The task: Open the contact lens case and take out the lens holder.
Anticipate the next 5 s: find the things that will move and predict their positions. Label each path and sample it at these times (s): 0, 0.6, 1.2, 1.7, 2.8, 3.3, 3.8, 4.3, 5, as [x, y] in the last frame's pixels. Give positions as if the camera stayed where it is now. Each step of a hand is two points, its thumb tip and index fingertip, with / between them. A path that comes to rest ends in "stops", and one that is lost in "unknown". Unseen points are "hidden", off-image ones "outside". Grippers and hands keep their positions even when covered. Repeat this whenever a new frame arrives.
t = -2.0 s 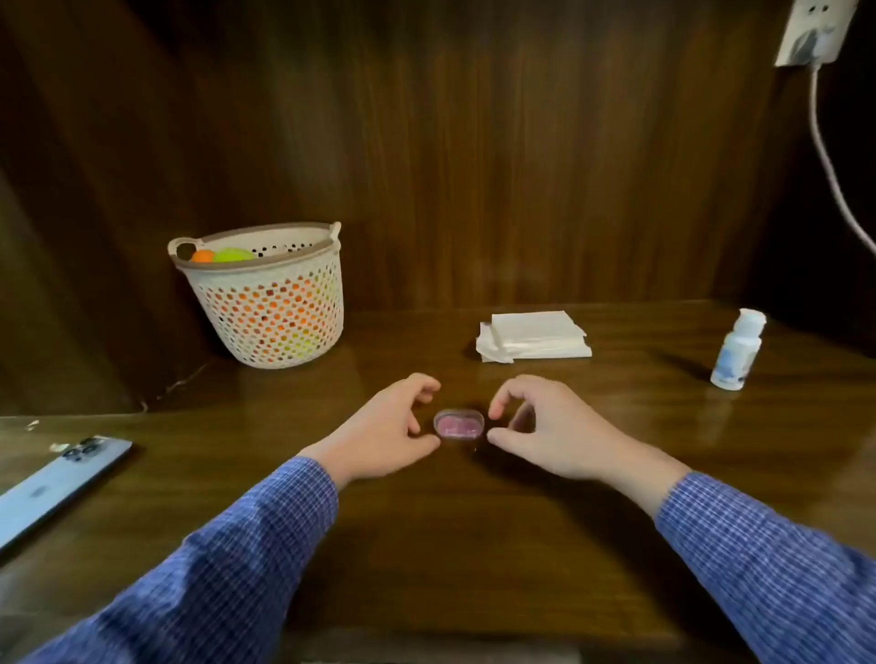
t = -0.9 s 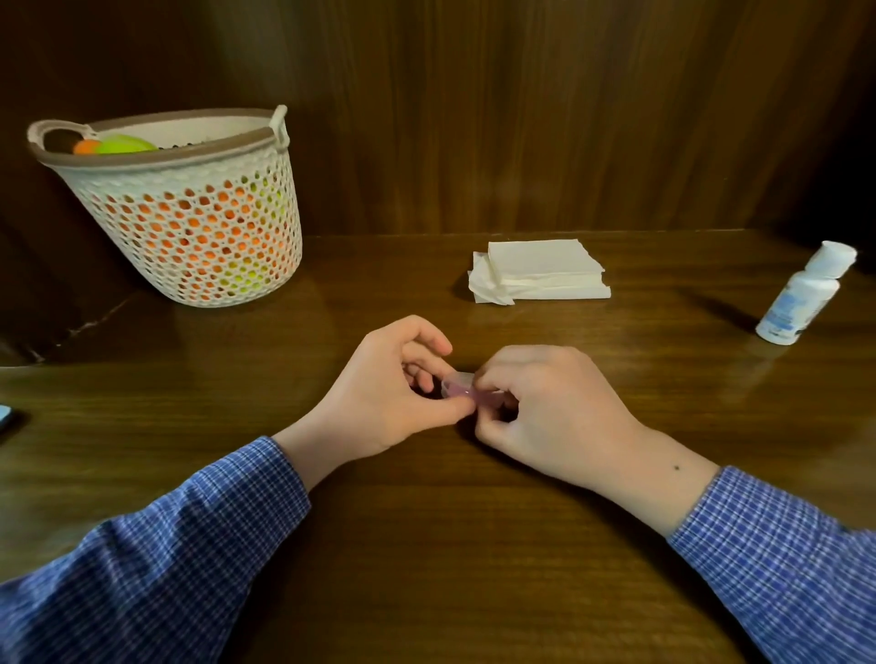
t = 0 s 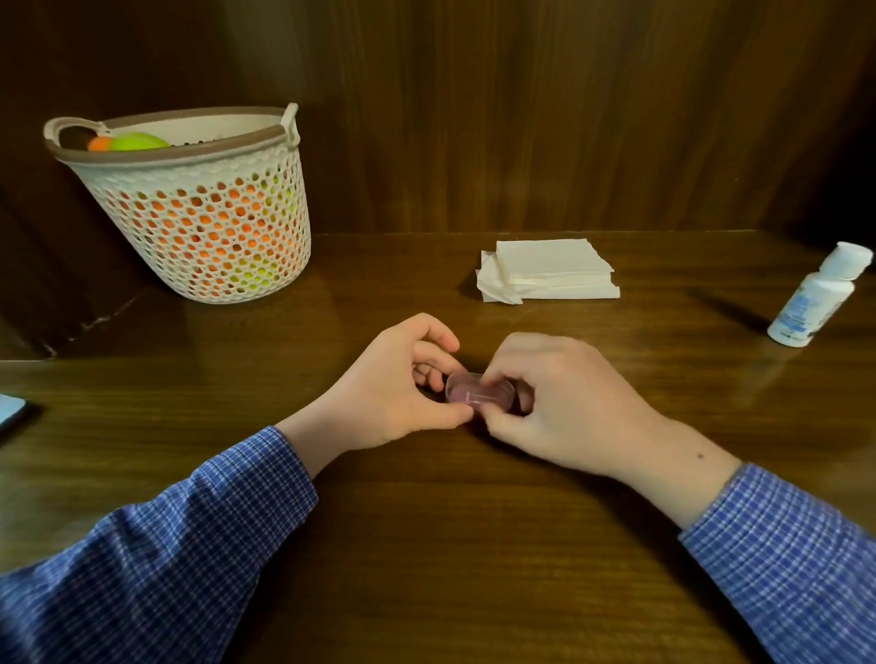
clear plastic lens case: [480, 392] [483, 385] [475, 376] [476, 375] [465, 373] [463, 372] [465, 366] [452, 354] [455, 352]
clear two-well lens holder: [480, 396] [481, 403] [476, 394] [475, 394] [498, 386] [501, 407] [501, 407] [501, 407] [497, 415]
pink screw cap: [495, 393] [497, 402] [490, 390] [488, 389] [513, 382] [518, 406] [518, 406] [518, 406] [511, 412]
pink screw cap: [464, 393] [466, 397] [462, 392] [460, 390] [484, 382] [488, 403] [488, 403] [488, 403] [488, 411]
left hand: [473, 412]/[462, 351] [475, 416]/[462, 341] [478, 412]/[457, 333] [478, 410]/[457, 334] [470, 399]/[461, 358] [455, 386]/[464, 366] [446, 374]/[465, 358] [441, 357]/[453, 334] [488, 419]/[494, 409]
right hand: [473, 407]/[476, 399] [497, 346]/[510, 338] [481, 385]/[474, 368] [480, 392]/[483, 386] [503, 382]/[505, 369] [504, 370]/[497, 369] [483, 395]/[471, 363] [496, 423]/[503, 387] [489, 429]/[502, 420]

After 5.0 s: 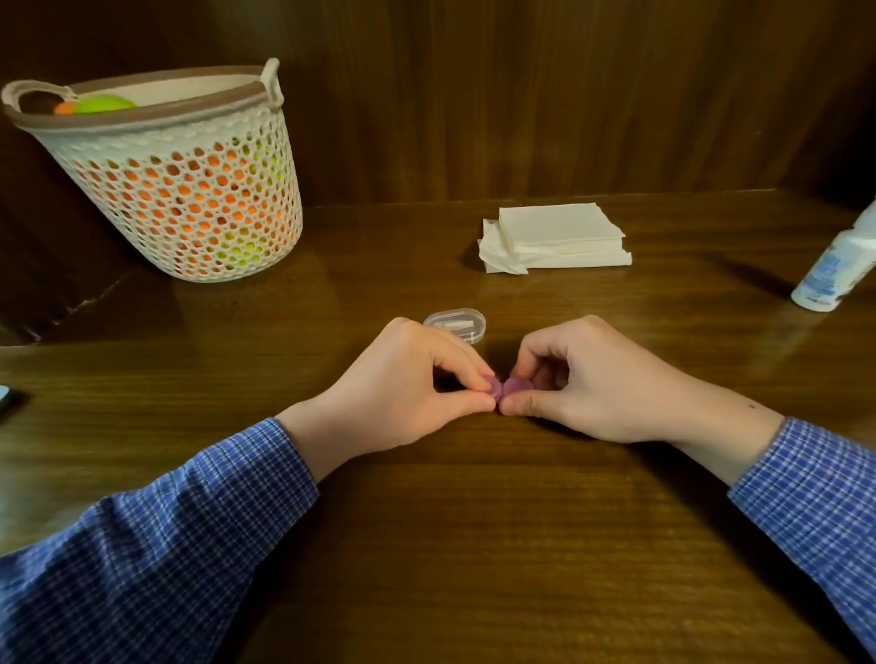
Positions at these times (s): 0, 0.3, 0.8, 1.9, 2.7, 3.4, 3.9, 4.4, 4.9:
right hand: [494, 406]/[508, 397] [495, 407]/[512, 398] [498, 412]/[503, 396] [498, 397]/[506, 373] [503, 399]/[502, 341] [502, 395]/[500, 346] [494, 402]/[507, 386] [508, 400]/[499, 390] [505, 402]/[502, 361]

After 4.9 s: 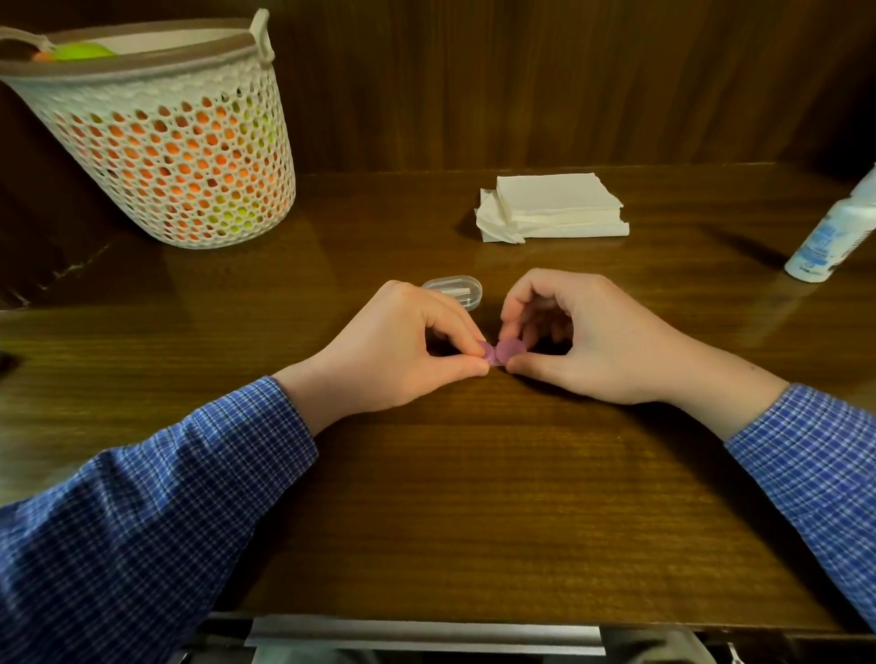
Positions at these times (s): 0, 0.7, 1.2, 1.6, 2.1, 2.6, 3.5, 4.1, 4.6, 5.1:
pink screw cap: [511, 350] [511, 350] [511, 350] [510, 350] [511, 348] [516, 326] [518, 310] stops
pink screw cap: [486, 350] [486, 351] [486, 351] [487, 351] [488, 352] [487, 353] [479, 354] [479, 356] [501, 372] [508, 364]
left hand: [487, 361]/[491, 350] [486, 361]/[492, 350] [486, 361]/[492, 350] [487, 361]/[491, 350] [485, 362]/[492, 351] [487, 360]/[494, 348] [488, 360]/[492, 350] [491, 364]/[496, 352] [484, 366]/[492, 290] [494, 365]/[497, 276]
right hand: [501, 366]/[499, 326] [502, 373]/[490, 329] [506, 368]/[503, 352] [502, 364]/[500, 355] [499, 366]/[507, 345] [515, 342]/[501, 317] [506, 311]/[518, 305] [514, 365]/[516, 325] [505, 361]/[505, 323] [497, 372]/[486, 319]

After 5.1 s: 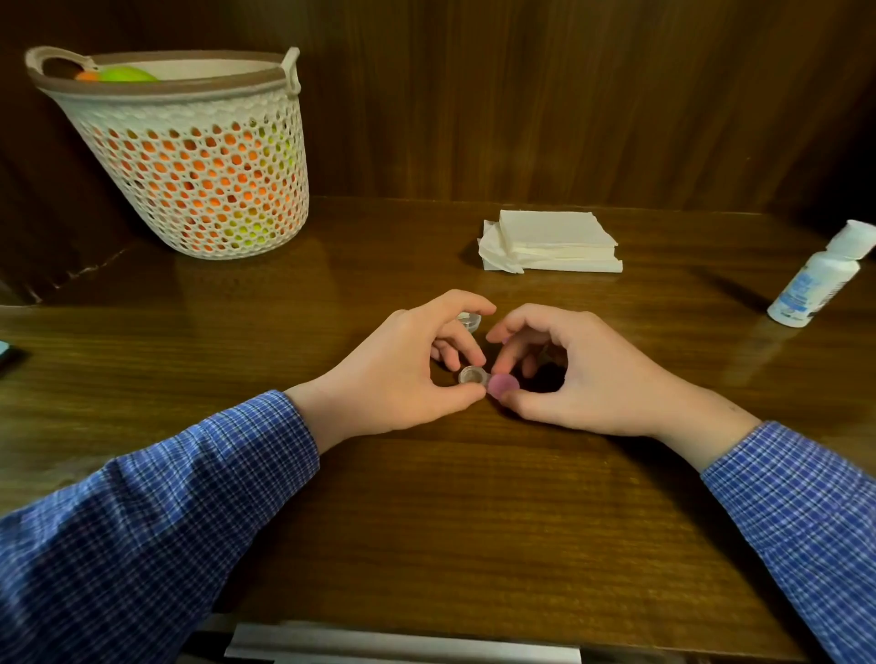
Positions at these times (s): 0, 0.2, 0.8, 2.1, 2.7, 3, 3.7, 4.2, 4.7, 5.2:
left hand: [489, 387]/[496, 302] [488, 387]/[496, 307] [488, 386]/[488, 324] [486, 389]/[481, 342] stops
right hand: [492, 393]/[484, 343] [493, 391]/[485, 346] [485, 391]/[488, 380] [487, 393]/[485, 350] [495, 390]/[484, 344] [488, 387]/[486, 346] [486, 397]/[481, 345] [485, 393]/[485, 346] [488, 393]/[486, 352] [491, 390]/[486, 354]

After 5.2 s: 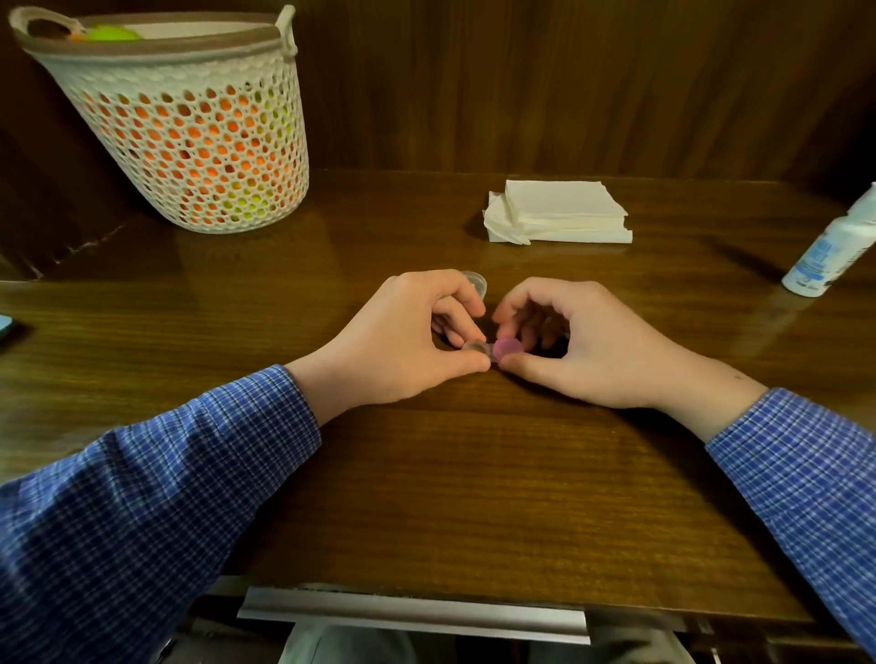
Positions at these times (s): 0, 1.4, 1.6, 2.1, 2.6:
pink screw cap: [506, 349] [558, 302] [550, 311] [547, 314] hidden
left hand: [491, 360]/[489, 312] [496, 358]/[492, 296] [495, 358]/[493, 297] [498, 356]/[496, 294] [495, 347]/[490, 281]
right hand: [496, 360]/[491, 324] [548, 307]/[552, 274] [543, 317]/[547, 284] [515, 360]/[508, 306] [505, 354]/[502, 290]

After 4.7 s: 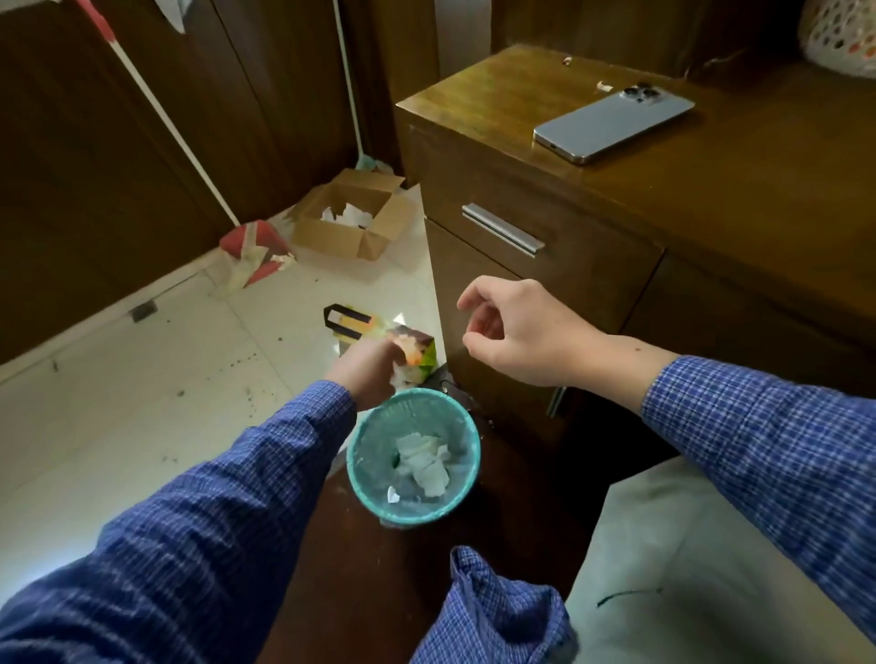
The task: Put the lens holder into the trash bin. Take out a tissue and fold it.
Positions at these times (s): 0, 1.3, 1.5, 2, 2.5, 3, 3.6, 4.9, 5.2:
left hand: [392, 383]/[406, 362] outside outside outside outside outside outside outside outside

